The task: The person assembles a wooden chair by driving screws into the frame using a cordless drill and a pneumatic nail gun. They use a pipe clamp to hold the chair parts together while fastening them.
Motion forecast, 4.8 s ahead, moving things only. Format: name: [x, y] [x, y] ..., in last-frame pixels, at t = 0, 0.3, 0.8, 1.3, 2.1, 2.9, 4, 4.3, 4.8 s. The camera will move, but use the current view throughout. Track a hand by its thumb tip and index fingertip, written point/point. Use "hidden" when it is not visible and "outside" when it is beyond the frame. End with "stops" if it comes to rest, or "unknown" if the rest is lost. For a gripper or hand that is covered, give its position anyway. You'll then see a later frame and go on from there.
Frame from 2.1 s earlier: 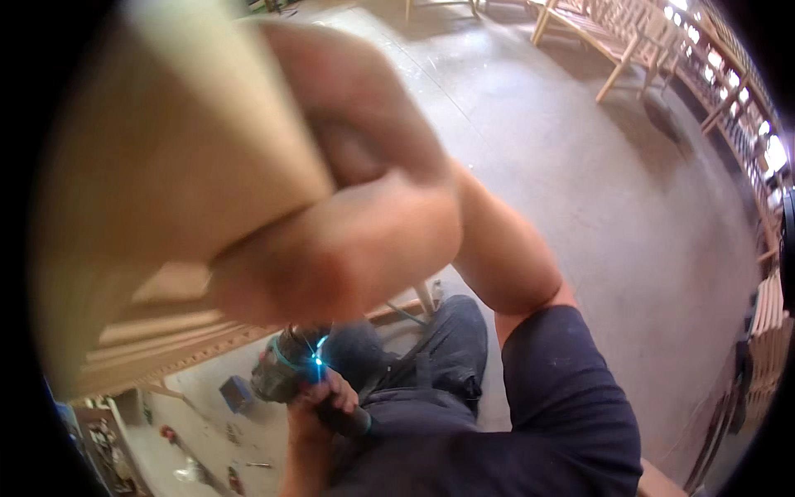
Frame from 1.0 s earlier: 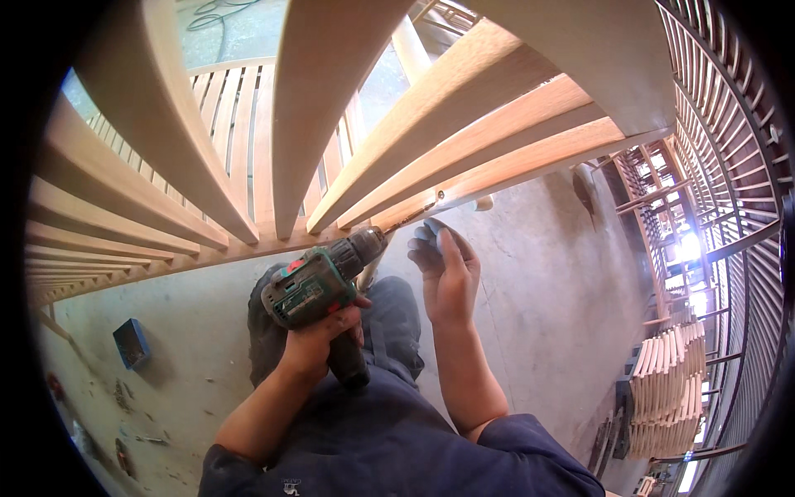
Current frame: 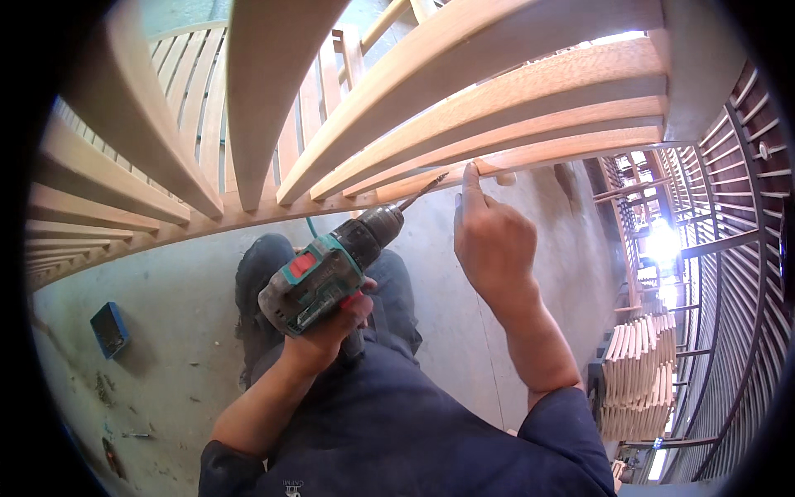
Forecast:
teal cordless drill: [323, 276] [309, 286] [304, 285] [278, 321] [197, 340] [314, 300] [334, 299] [314, 312] [300, 347]
left hand: [366, 303]/[362, 282] [355, 314]/[351, 288] [346, 309]/[341, 284] [274, 333]/[262, 319] [216, 382]/[209, 363] [124, 338]/[125, 343] [108, 389]/[111, 388] [129, 402]/[125, 402] [115, 292]/[120, 286]
right hand: [474, 208]/[480, 170] [471, 188]/[472, 184] [488, 187]/[490, 176] [436, 222]/[435, 217] [219, 369]/[203, 348] [308, 323]/[308, 312] [327, 330]/[316, 297] [314, 336]/[299, 302] [276, 359]/[274, 348]

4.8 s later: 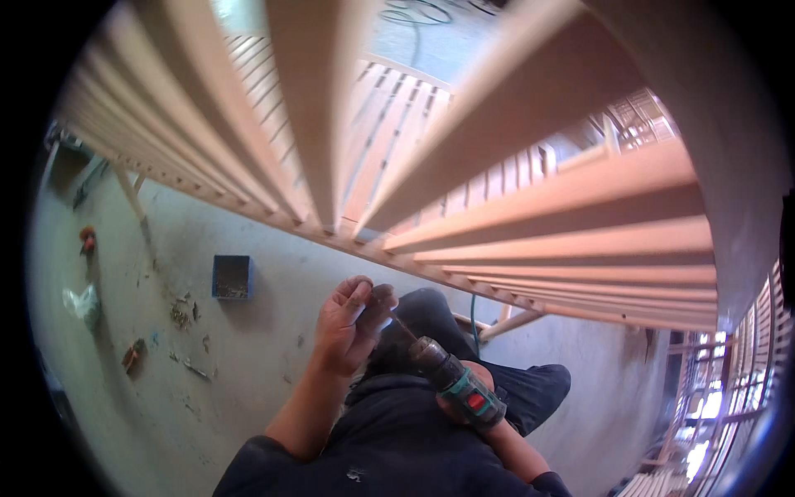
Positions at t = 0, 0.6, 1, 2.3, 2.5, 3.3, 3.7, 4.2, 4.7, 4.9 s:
teal cordless drill: [462, 388] [499, 421] [510, 405] [542, 365] [541, 370] [515, 405] [523, 410] [531, 400] [516, 392] [515, 396]
metal screw: [383, 308] [512, 352] [602, 332] [608, 318] [608, 318] [608, 319] hidden hidden hidden hidden
left hand: [358, 284]/[364, 283] [512, 334]/[507, 333] [600, 341]/[596, 343] [594, 324]/[591, 332] [594, 326]/[591, 334] [606, 313]/[604, 314] [592, 312]/[591, 312] [295, 347]/[291, 343] [184, 333]/[180, 337] [190, 327]/[186, 331]
right hand: [440, 388]/[439, 381] [481, 409]/[491, 397] [491, 404]/[516, 386] [512, 369]/[542, 352] [515, 375]/[540, 355] [533, 400]/[513, 387] [521, 409]/[514, 397] [534, 391]/[529, 389] [517, 386]/[512, 383] [512, 394]/[508, 391]

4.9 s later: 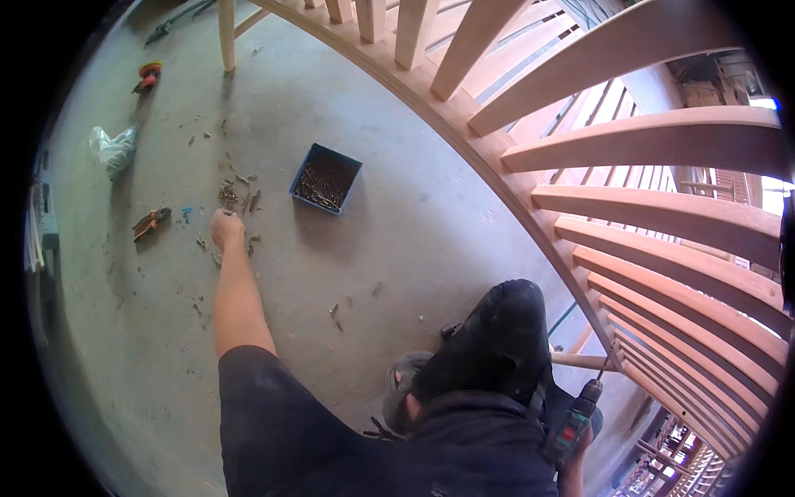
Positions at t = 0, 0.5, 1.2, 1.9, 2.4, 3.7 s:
teal cordless drill: [573, 427] [549, 437] [559, 470] [566, 454] [593, 439] [610, 412]
metal screw: hidden [479, 290] [600, 396] [668, 417] [676, 410] [669, 397]
left hand: [236, 214]/[229, 217] [466, 282]/[475, 268] [610, 386]/[609, 367] [665, 423]/[661, 420] [660, 422]/[669, 411] [644, 398]/[647, 388]
right hand: [571, 424]/[568, 419] [548, 426]/[556, 406] [551, 464]/[565, 451] [565, 446]/[573, 441] [587, 430]/[608, 427] [604, 403]/[616, 398]

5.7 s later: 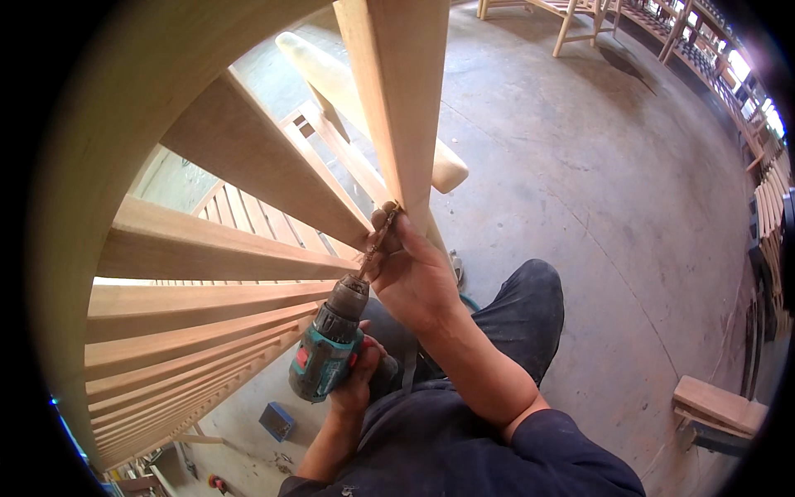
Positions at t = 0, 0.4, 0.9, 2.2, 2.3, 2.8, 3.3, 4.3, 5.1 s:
teal cordless drill: [328, 348] [325, 345] [325, 347] [361, 381] [341, 373] [306, 342] [304, 340] [334, 350] [339, 351]
wooden armrest: [345, 94] [345, 94] [345, 94] [464, 29] [449, 32] [422, 48] [422, 51] [487, 127] [477, 130]
left hand: [376, 348]/[372, 341] [376, 347]/[377, 345] [377, 349]/[377, 344] [448, 369]/[392, 332] [416, 364]/[373, 330] [375, 360]/[359, 347] [345, 355]/[366, 336] [404, 355]/[396, 334] [401, 350]/[397, 328]
right hand: [407, 220]/[390, 210] [414, 214]/[395, 202] [417, 211]/[398, 202] [507, 55]/[470, 49] [489, 70]/[453, 57] [457, 86]/[423, 76] [469, 90]/[428, 74] [476, 96]/[436, 78] [469, 102]/[436, 84]

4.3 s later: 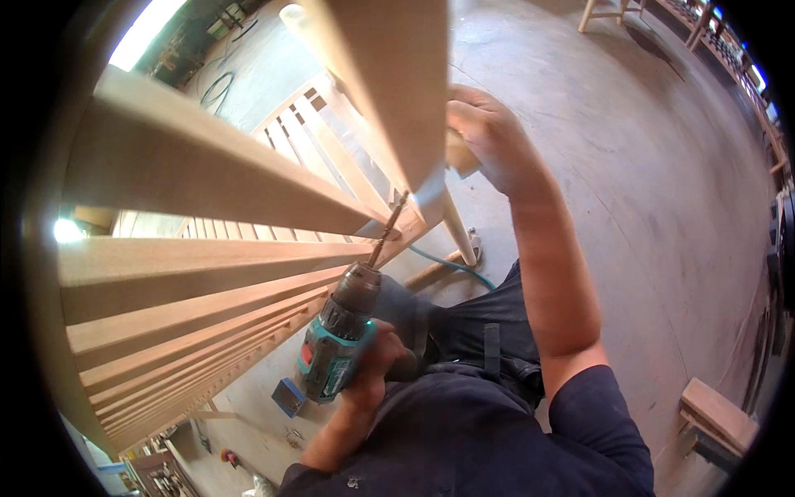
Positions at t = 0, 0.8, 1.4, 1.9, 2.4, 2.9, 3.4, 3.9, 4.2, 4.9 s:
teal cordless drill: [335, 343] [342, 342] [330, 332] [318, 341] [319, 337] [308, 349] [316, 344] [315, 343] [315, 338] [325, 338]
wooden armrest: [457, 147] [449, 148] [359, 81] [337, 87] [355, 98] [355, 108] stops
left hand: [389, 348]/[387, 329] [390, 343]/[391, 322] [382, 338]/[383, 310] [365, 350]/[366, 322] [364, 350]/[365, 320] [345, 361]/[357, 341] [376, 358]/[370, 340] [370, 352]/[369, 346] [343, 351]/[356, 309] [379, 347]/[383, 344]
right hand: [443, 118]/[407, 98] [439, 122]/[410, 103] [427, 121]/[400, 103] [394, 125]/[376, 96] [442, 130]/[413, 108] [376, 224]/[434, 122] [383, 222]/[439, 128] stops

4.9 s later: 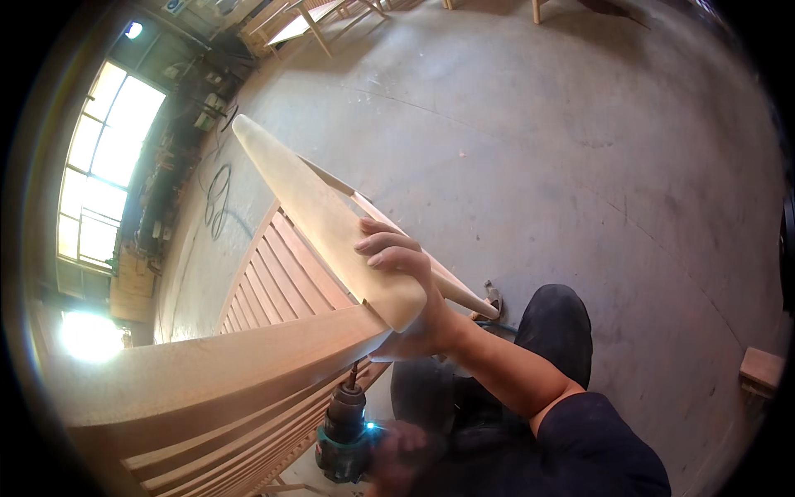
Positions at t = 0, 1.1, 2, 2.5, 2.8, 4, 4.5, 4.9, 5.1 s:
teal cordless drill: [344, 437] [344, 432] [353, 433] [341, 416] [347, 421] [352, 426] [340, 429] [337, 433] [340, 437]
left hand: [392, 439]/[397, 433] [385, 441]/[397, 432] [396, 437]/[409, 433] [384, 430]/[393, 409] [388, 427]/[398, 410] [385, 438]/[403, 419] [390, 427]/[394, 411] [380, 426]/[383, 415] [382, 429]/[385, 421]

